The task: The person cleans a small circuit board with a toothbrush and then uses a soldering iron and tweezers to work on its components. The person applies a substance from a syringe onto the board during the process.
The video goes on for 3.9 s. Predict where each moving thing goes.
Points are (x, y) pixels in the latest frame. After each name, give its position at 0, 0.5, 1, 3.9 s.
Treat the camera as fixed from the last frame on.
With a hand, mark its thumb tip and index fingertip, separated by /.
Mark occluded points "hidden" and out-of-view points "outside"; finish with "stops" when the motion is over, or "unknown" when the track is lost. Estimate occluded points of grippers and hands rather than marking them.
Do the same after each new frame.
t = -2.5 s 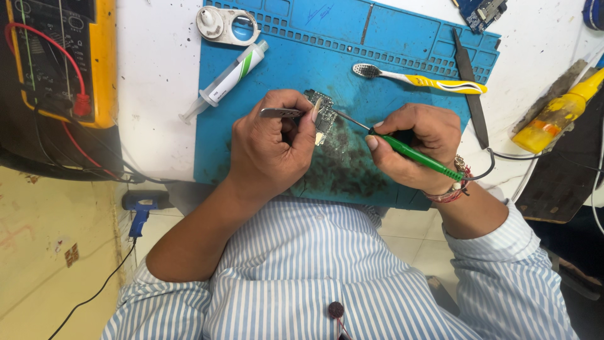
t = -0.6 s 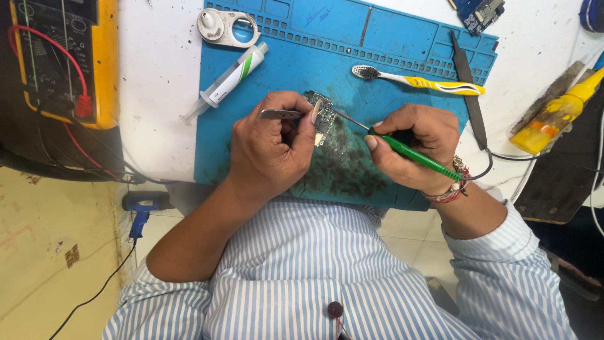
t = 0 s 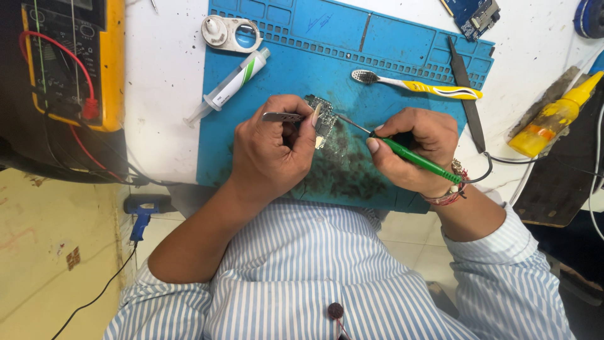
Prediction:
metal tweezers: (283, 117) (284, 117) (284, 117) (288, 106)
left hand: (313, 117)/(301, 110) (312, 116)/(302, 110) (313, 115)/(303, 111) (324, 111)/(314, 97)

